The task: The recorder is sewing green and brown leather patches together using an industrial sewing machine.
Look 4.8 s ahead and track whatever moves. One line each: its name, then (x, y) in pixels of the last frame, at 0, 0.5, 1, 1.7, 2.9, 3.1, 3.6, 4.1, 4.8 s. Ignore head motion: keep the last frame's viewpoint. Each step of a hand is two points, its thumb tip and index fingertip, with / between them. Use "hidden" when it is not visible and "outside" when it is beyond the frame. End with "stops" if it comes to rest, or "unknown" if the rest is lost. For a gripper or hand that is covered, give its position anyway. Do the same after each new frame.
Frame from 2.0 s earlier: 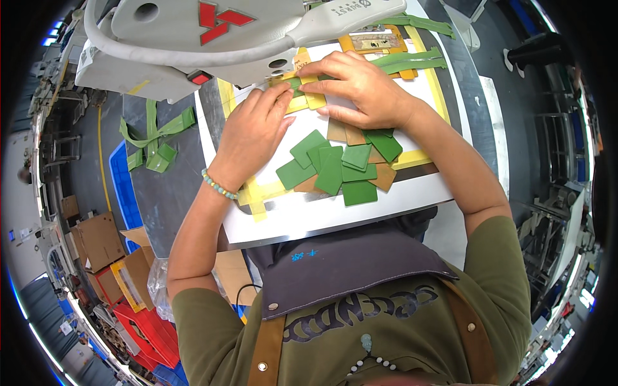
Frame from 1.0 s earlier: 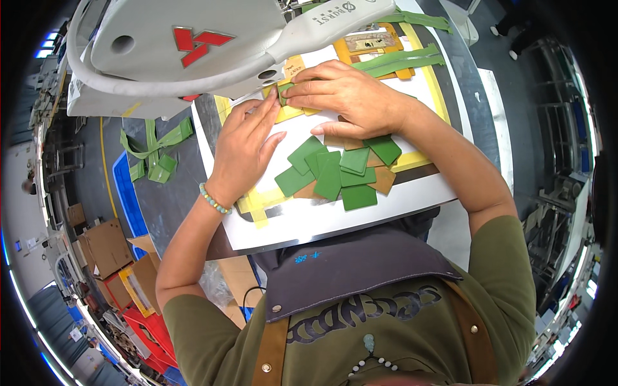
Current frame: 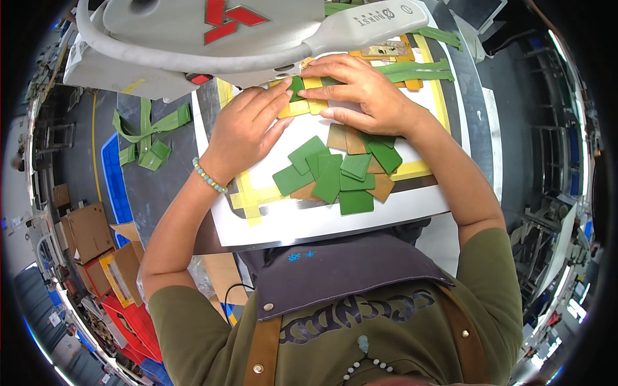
right hand: (326, 114)/(303, 97) (324, 121)/(301, 97) (320, 132)/(299, 98) (326, 110)/(310, 94) (331, 114)/(324, 100) (329, 115)/(325, 101) (340, 87)/(337, 77) (337, 87)/(331, 79) (330, 109)/(319, 96)

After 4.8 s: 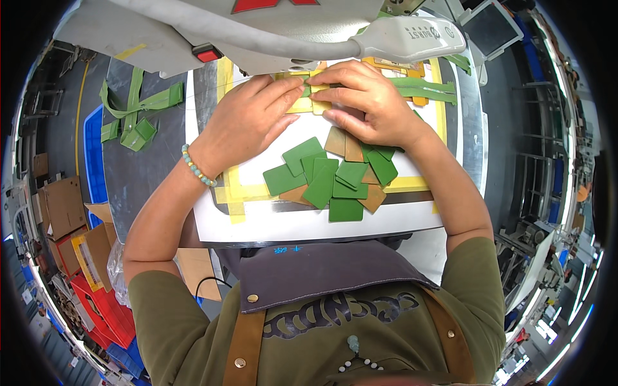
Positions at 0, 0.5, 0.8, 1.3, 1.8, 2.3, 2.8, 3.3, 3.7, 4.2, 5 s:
green leather patch: (304, 88) (299, 86) (299, 85) (301, 85) (301, 85) (299, 85) (299, 83) (299, 81) (298, 80) (298, 80) (296, 74)
left hand: (290, 119)/(300, 91) (272, 106)/(273, 93) (285, 121)/(293, 90) (290, 123)/(296, 95) (292, 118)/(298, 95) (282, 118)/(293, 96) (277, 114)/(296, 97) (273, 109)/(296, 94) (271, 109)/(295, 92) (271, 108)/(296, 92) (262, 97)/(278, 82)
right hand: (332, 112)/(323, 97) (320, 128)/(305, 98) (317, 129)/(304, 97) (326, 115)/(312, 99) (323, 118)/(315, 96) (316, 126)/(313, 98) (322, 120)/(317, 97) (336, 113)/(321, 94) (336, 112)/(325, 97) (337, 113)/(327, 97) (333, 101)/(325, 81)

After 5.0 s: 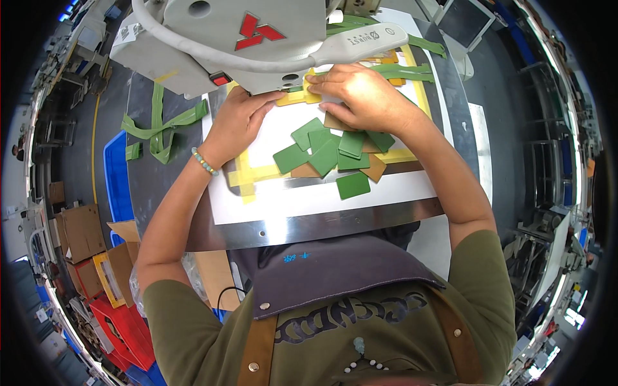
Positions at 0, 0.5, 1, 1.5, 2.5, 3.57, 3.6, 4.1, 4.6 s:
green leather patch: (292, 88) (292, 88) (304, 107) (293, 105) (300, 115) (236, 94) (236, 94) hidden hidden
green zipper strip: (394, 71) (404, 76) (312, 124) (369, 140) (374, 148) (183, 154) stops
left hand: (267, 109)/(278, 96) (259, 102)/(261, 87) (282, 127)/(282, 100) (287, 109)/(292, 113) (292, 116)/(299, 125) (236, 120)/(244, 99) (249, 124)/(257, 102) (273, 118)/(273, 112) (263, 104)/(276, 93)
right hand: (326, 106)/(316, 90) (328, 84)/(325, 72) (324, 138)/(337, 133) (328, 109)/(331, 112) (311, 124)/(310, 125) (488, 360)/(468, 381) (490, 358)/(471, 379) (324, 121)/(331, 122) (304, 134)/(308, 135)

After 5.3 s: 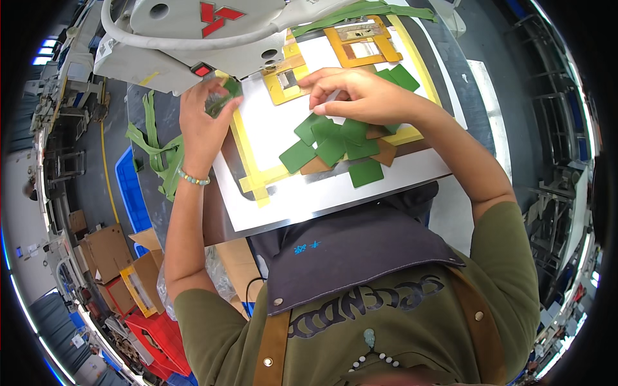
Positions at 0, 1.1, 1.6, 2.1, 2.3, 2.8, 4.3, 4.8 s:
green leather patch: (232, 87) (201, 102) stops
green zipper strip: (177, 157) (167, 140) stops
pile of green and brown leather patches: (345, 140) (345, 140) (357, 127) (321, 145) (330, 136) (334, 146) (317, 155) (317, 155)
thin tan rectangular patch: (361, 75) (361, 75) (361, 75) (361, 75) (361, 75) (326, 79) (278, 116) (295, 118)
left hand: (237, 100)/(227, 78) (133, 152)/(125, 130) (341, 202)/(349, 127) (334, 178)/(316, 98) (330, 170)/(320, 101) (323, 156)/(326, 119) (259, 134)/(265, 120) (271, 127)/(259, 116)
right hand: (319, 112)/(320, 113) (393, 107)/(390, 97) (389, 149)/(377, 81) (323, 171)/(304, 139) (347, 117)/(333, 99) (352, 90)/(340, 83) (313, 95)/(302, 82) (316, 95)/(306, 82)

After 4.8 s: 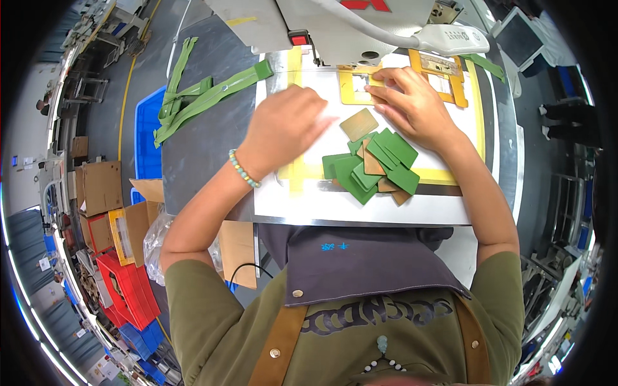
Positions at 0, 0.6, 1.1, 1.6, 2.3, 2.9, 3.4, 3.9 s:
green leather patch: (263, 69) (262, 92) (270, 100) (274, 103) (272, 105) (267, 62) stops
green zipper strip: (201, 103) (191, 136) (182, 148) (184, 149) (222, 148) (219, 111) stops
thin tan rectangular patch: (358, 124) (358, 124) (358, 124) (358, 124) (358, 124) (358, 124) (362, 126) (371, 120)
left hand: (326, 122)/(319, 108) (275, 94)/(284, 84) (273, 96)/(285, 89) (279, 101)/(283, 105) (273, 106)/(277, 109) (219, 70)/(223, 58) (342, 129)/(353, 110) (349, 138)/(372, 123)
right hand: (379, 108)/(374, 92) (331, 108)/(315, 91) (295, 96)/(290, 84) (290, 101)/(306, 100) (293, 99)/(308, 97) (465, 312)/(440, 312) unknown

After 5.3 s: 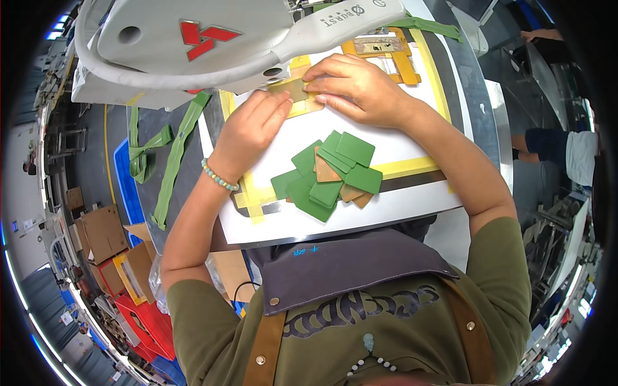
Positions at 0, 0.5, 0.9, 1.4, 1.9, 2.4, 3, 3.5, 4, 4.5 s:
left hand: (275, 119)/(285, 102) (271, 120)/(279, 104) (272, 120)/(285, 97) (273, 115)/(287, 99) (271, 115)/(287, 98) (252, 107)/(261, 93) (263, 103)/(270, 93) (263, 111)/(274, 96) (270, 113)/(282, 99) (272, 118)/(283, 102)
right hand: (322, 99)/(314, 92) (319, 107)/(307, 96) (317, 109)/(308, 99) (312, 115)/(310, 102) (307, 124)/(309, 102) (299, 120)/(284, 104) (280, 128)/(281, 110) (290, 125)/(283, 109) (342, 43)/(335, 31) outside

